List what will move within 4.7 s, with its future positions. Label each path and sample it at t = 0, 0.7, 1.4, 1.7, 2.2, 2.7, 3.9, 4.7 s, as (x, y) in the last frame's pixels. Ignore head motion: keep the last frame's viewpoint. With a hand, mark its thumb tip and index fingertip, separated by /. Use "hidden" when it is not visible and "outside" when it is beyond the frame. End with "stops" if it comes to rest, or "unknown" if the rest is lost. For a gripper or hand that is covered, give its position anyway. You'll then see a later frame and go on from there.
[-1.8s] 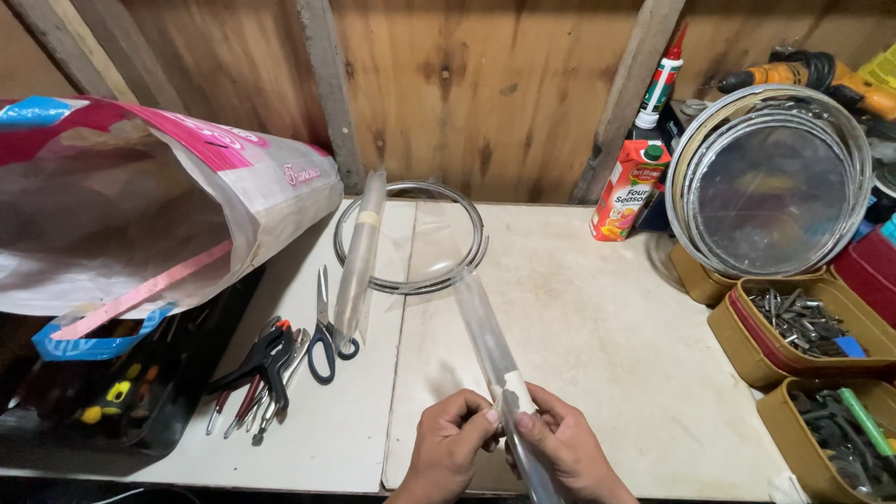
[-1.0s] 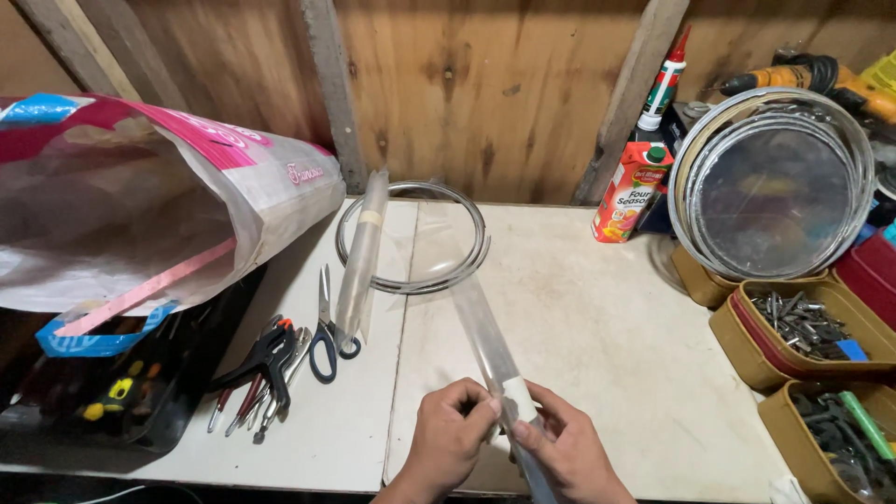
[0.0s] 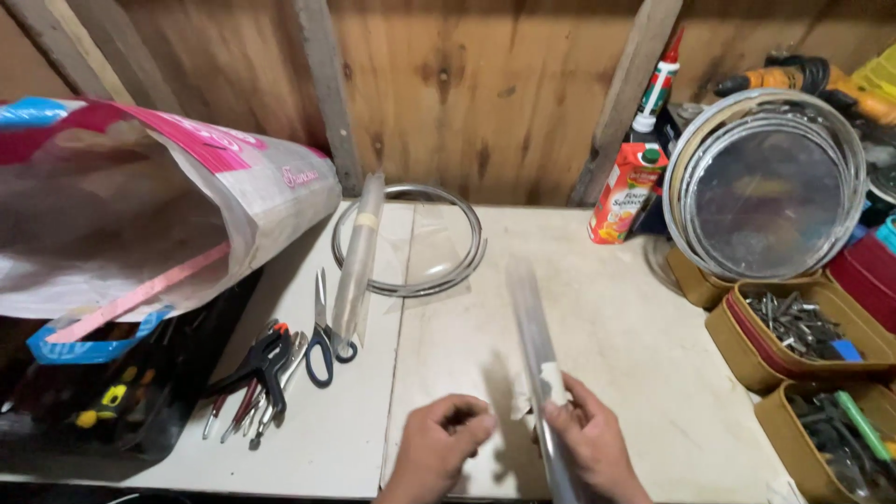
large rolled clear plastic sheet: (543, 385) (512, 392) (519, 392) (515, 393) (516, 393) (544, 389) (543, 406) (559, 406)
strip of white masking tape: (543, 388) (519, 403) (507, 418) (504, 421) (504, 419) (533, 409) (502, 429) (490, 428)
left hand: (488, 414)/(488, 416) (506, 411)/(500, 427) (499, 416)/(487, 427) (489, 419)/(486, 431) (502, 435)/(487, 450) (483, 434)/(478, 442) (492, 441)/(484, 453) (464, 440)/(456, 454)
right hand: (548, 402)/(547, 370) (525, 424)/(520, 388) (547, 420)/(513, 407) (522, 448)/(523, 394) (520, 447)/(523, 391) (549, 424)/(538, 393) (547, 432)/(526, 419) (563, 425)/(537, 409)

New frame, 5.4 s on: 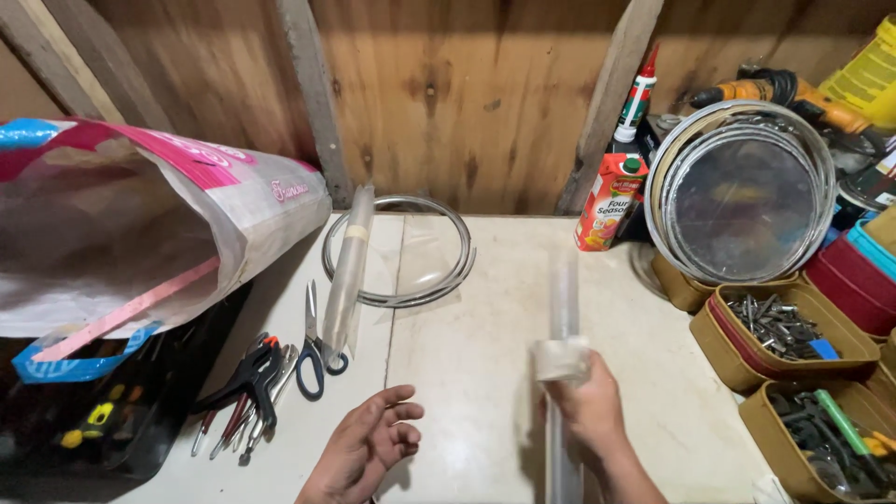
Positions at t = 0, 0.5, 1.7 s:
large rolled clear plastic sheet: (564, 378) (551, 377) (547, 410)
strip of white masking tape: (559, 360) (516, 396) (392, 297)
left hand: (394, 406)/(417, 397) (526, 400)/(523, 388) (430, 313)/(442, 327)
right hand: (541, 380)/(557, 360) (527, 379)/(549, 352) (580, 420)/(534, 419)

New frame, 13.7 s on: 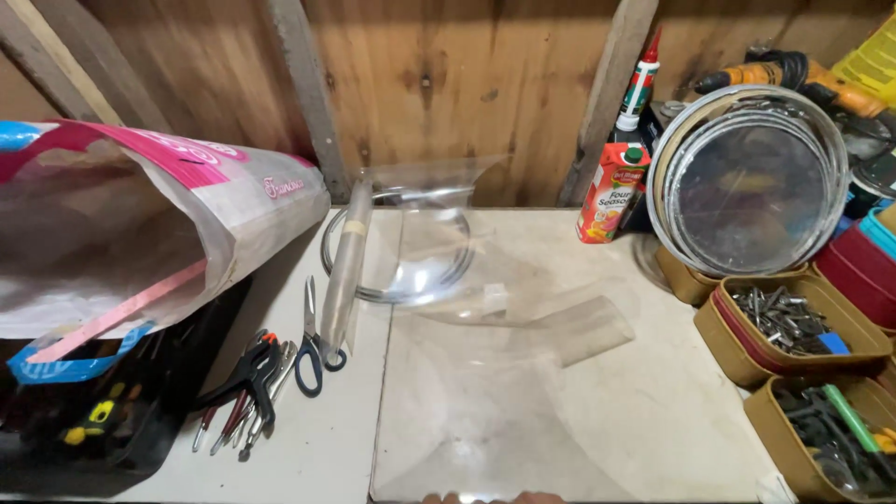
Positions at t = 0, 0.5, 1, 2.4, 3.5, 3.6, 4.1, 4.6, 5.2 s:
large rolled clear plastic sheet: hidden hidden hidden (474, 380) (471, 384) (470, 387) (491, 405) (471, 392) (482, 399)
strip of white masking tape: (493, 298) (493, 298) (493, 298) (493, 298) (493, 298) (493, 298) (493, 298) (535, 398) (539, 405)

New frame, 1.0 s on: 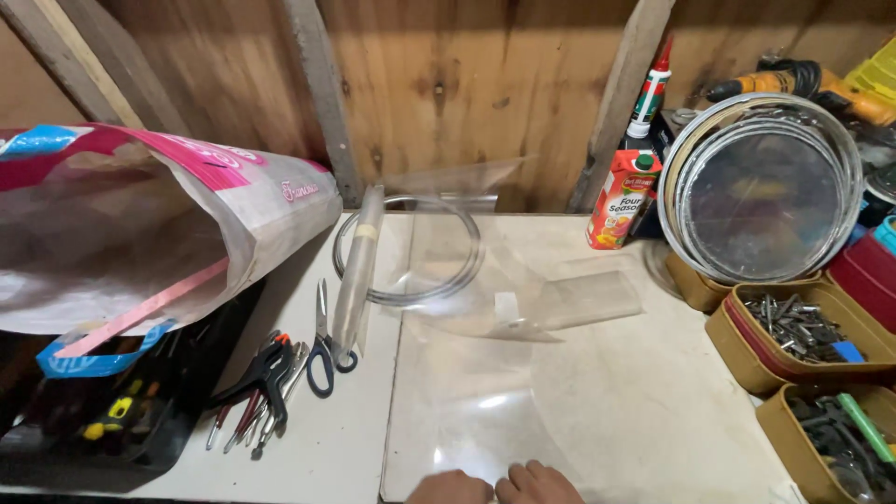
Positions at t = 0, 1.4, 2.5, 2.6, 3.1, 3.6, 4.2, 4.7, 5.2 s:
large rolled clear plastic sheet: hidden (485, 385) (482, 388) (482, 391) (502, 410) (482, 397) (492, 404) (500, 413) (510, 400)
strip of white masking tape: (507, 307) (507, 307) (507, 307) (507, 307) (507, 307) (555, 400) (555, 409) (473, 327) hidden

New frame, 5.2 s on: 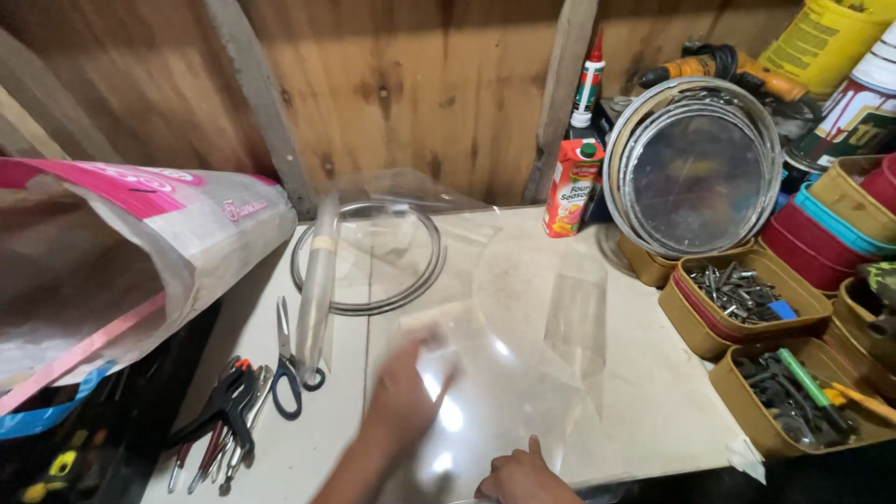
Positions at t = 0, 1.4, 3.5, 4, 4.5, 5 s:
large rolled clear plastic sheet: (483, 399) (468, 399) hidden hidden hidden (481, 439)
small curled clear plastic offcut: (575, 322) (575, 322) (584, 323) (575, 300) hidden hidden
left hand: (446, 364)/(426, 339) (454, 486)/(449, 479) (540, 359)/(536, 355) (587, 308)/(566, 286) (456, 407)/(489, 370) (462, 450)/(436, 386)
right hand: outside/(487, 503) (487, 488)/(501, 489) unknown

